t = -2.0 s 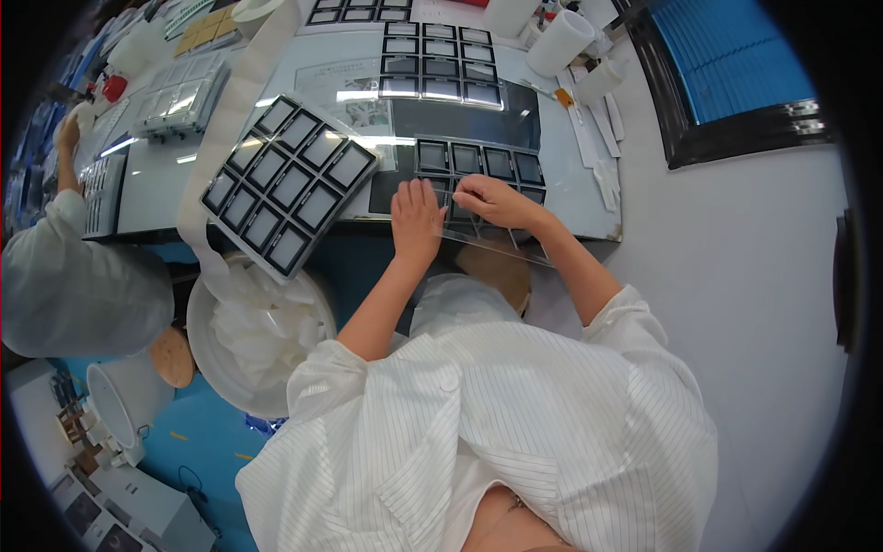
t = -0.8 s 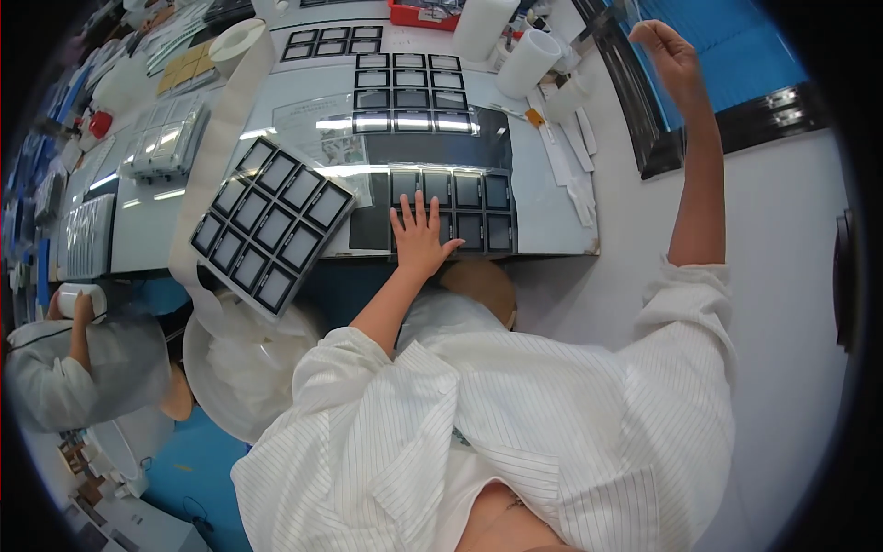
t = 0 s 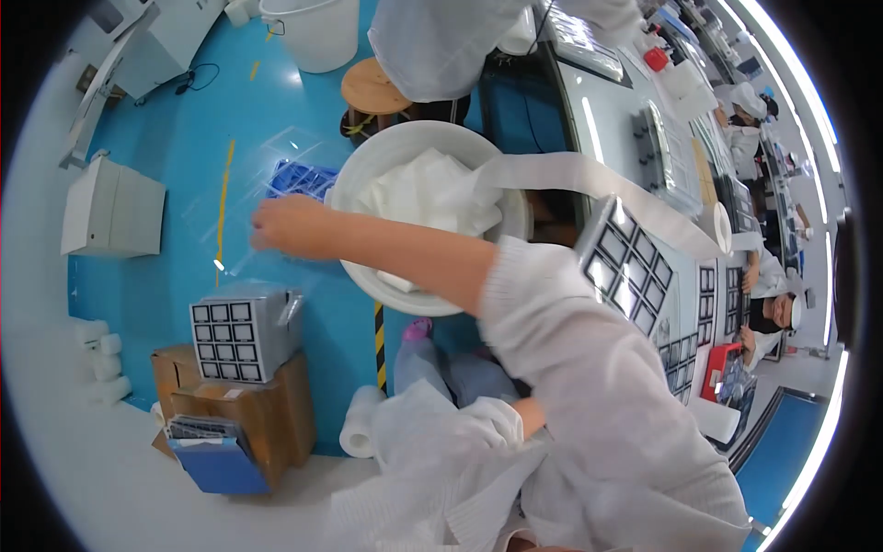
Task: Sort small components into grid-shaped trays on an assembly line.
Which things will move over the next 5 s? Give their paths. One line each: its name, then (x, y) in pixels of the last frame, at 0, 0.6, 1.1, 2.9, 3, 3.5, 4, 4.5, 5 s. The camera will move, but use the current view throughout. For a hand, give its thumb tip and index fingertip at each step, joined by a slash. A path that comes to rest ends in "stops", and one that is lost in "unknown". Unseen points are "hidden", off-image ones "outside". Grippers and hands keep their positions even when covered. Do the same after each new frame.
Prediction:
clear sheet with black frame grid: (676, 370) (603, 426) (601, 433) (666, 378) stops
left hand: (592, 373)/(603, 340) (589, 406)/(601, 384) (584, 410)/(604, 390) (680, 336)/(675, 324) (679, 336)/(673, 324) (671, 336)/(667, 326) stops
right hand: (279, 243)/(268, 241) (561, 385)/(565, 373) (531, 438)/(527, 427) (685, 410)/(672, 413) (684, 409)/(672, 412) (677, 406)/(665, 412) stops

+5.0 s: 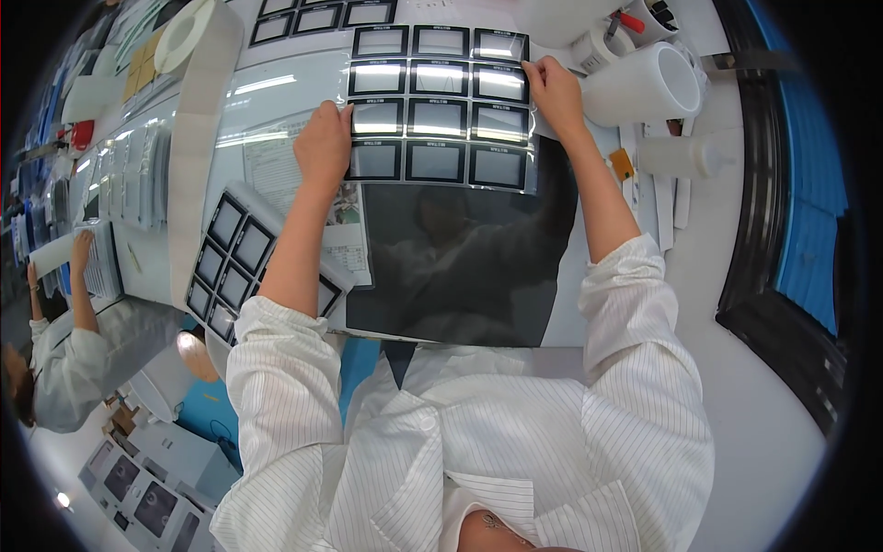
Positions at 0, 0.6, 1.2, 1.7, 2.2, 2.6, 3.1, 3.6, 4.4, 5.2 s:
clear sheet with black frame grid: (246, 265) (246, 265) (246, 265) (256, 281) (269, 265) (248, 285) (464, 326) (497, 344) (470, 346) (502, 372)
left hand: (351, 108)/(332, 120) (333, 214)/(316, 204) (307, 302)/(269, 291) (305, 299)/(269, 289) (305, 298)/(272, 288) (279, 331)/(239, 338) (415, 331)/(421, 335) (461, 335)/(461, 344) (409, 325)/(381, 310) (460, 336)/(471, 326)
right hand: (524, 64)/(536, 73) (387, 212)/(388, 200) (332, 283)/(332, 253) (312, 274)/(321, 245) (257, 189)/(244, 150) (201, 220)/(192, 195) (446, 225)/(441, 192) (449, 372)/(463, 319) (428, 362)/(429, 343) (473, 387)/(474, 361)

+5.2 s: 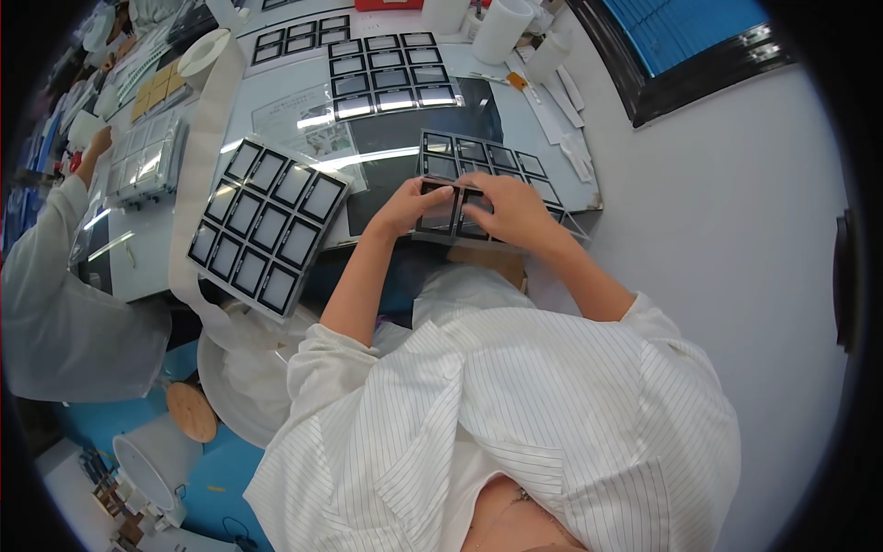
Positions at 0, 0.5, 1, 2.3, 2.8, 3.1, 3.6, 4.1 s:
clear sheet with black frame grid: (494, 189) (473, 185) (483, 181) (463, 180) (466, 189) (469, 189) (477, 182) (460, 191)
transparent protective film: hidden hidden (464, 205) (460, 203) (495, 192) (512, 196) (510, 75) hidden
left hand: (451, 190)/(456, 189) (449, 200)/(452, 196) (468, 202)/(468, 197) (429, 228)/(398, 217) (461, 231)/(447, 196) (489, 219)/(474, 179) (500, 202)/(493, 164) (483, 190)/(478, 164)
right hand: (477, 206)/(467, 179) (466, 216)/(463, 200) (475, 202)/(486, 187) (458, 196)/(461, 184) (471, 171)/(474, 168) (475, 169)/(475, 166) (526, 32)/(527, 39) (267, 114)/(243, 125)

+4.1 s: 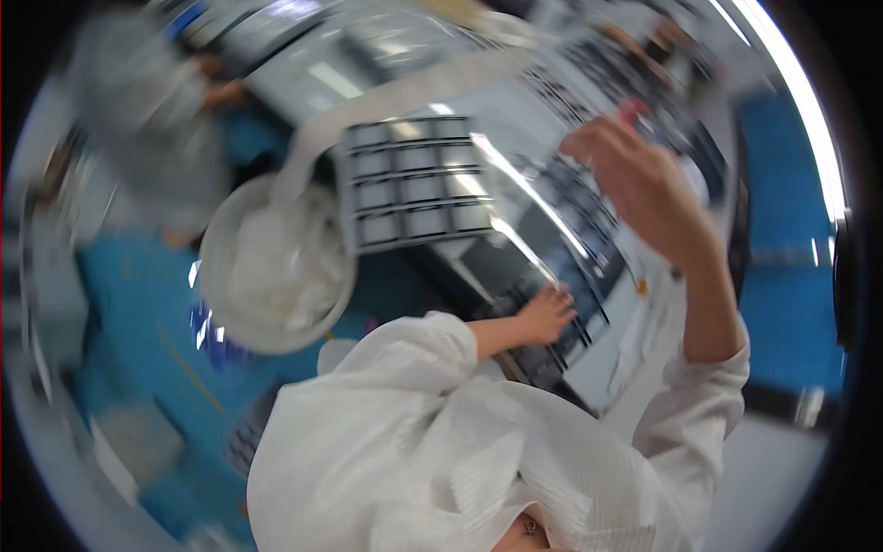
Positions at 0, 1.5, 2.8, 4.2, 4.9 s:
clear sheet with black frame grid: (549, 315) (556, 318) (591, 199) (585, 201) (581, 203)
left hand: (558, 330)/(573, 312) (488, 366)/(491, 353) (557, 166)/(542, 169) (545, 168)/(534, 165) (554, 163)/(544, 149)
right hand: (589, 167)/(573, 151) (598, 248)/(600, 245) (629, 225)/(627, 232) (621, 234)/(622, 239) (625, 221)/(630, 233)

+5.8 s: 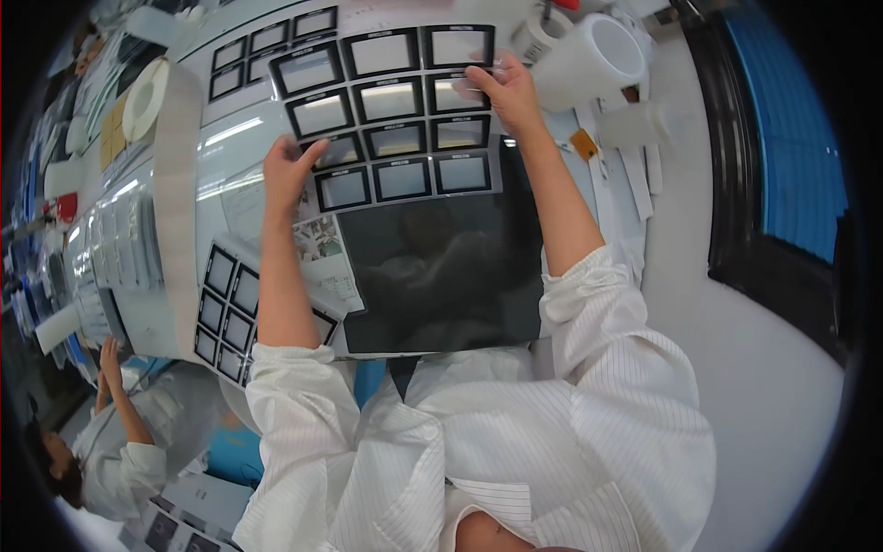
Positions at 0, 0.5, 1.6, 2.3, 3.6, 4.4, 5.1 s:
stack of black frame grid sheets: (390, 117) (461, 285) (438, 354) (429, 376) (426, 377) (433, 370) (448, 368)
thin metal craft knife: hidden (542, 137) (397, 345) (383, 360) (446, 353) (572, 338) (553, 325)
left hand: (321, 148)/(299, 146) (396, 311)/(388, 299) (396, 369)/(392, 362) (392, 362)/(402, 359) (388, 364)/(397, 364) (387, 364)/(394, 367) (375, 325)/(370, 325)
right hand: (471, 71)/(471, 56) (530, 225)/(537, 223) (412, 348)/(407, 340) (395, 359)/(389, 356) (457, 351)/(453, 348) (578, 332)/(583, 335) (526, 333)/(534, 332)

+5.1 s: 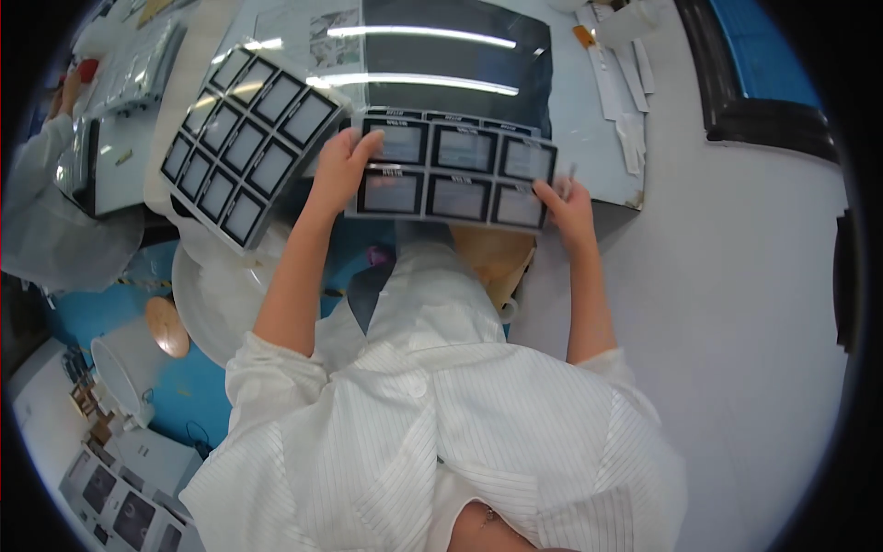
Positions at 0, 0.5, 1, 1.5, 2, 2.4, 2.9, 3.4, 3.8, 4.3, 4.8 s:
stack of black frame grid sheets: (459, 171) (457, 155) (447, 27) outside outside outside outside outside outside outside hidden
clear sheet with black frame grid: (248, 142) (248, 142) (248, 142) (248, 142) (248, 142) (248, 142) (259, 142) (265, 135) (268, 131) (273, 124) (476, 97)
thin metal craft knife: (570, 179) (551, 170) (563, 62) outside outside (544, 11) stops
left hand: (378, 143)/(370, 152) (391, 157)/(360, 151) (372, 54)/(351, 55) outside (314, 96)/(310, 88) (271, 139)/(256, 134) (312, 174)/(281, 139) (241, 221)/(221, 223) (244, 233)/(241, 230) (213, 197)/(224, 192) (463, 157)/(469, 159)
right hand: (541, 186)/(547, 193) (522, 169)/(535, 181) (532, 61)/(535, 58) outside outside (444, 11)/outside (359, 116)/(359, 100) (361, 117)/(365, 90) (356, 123)/(361, 85) (368, 92)/(397, 74) (557, 113)/(557, 115)

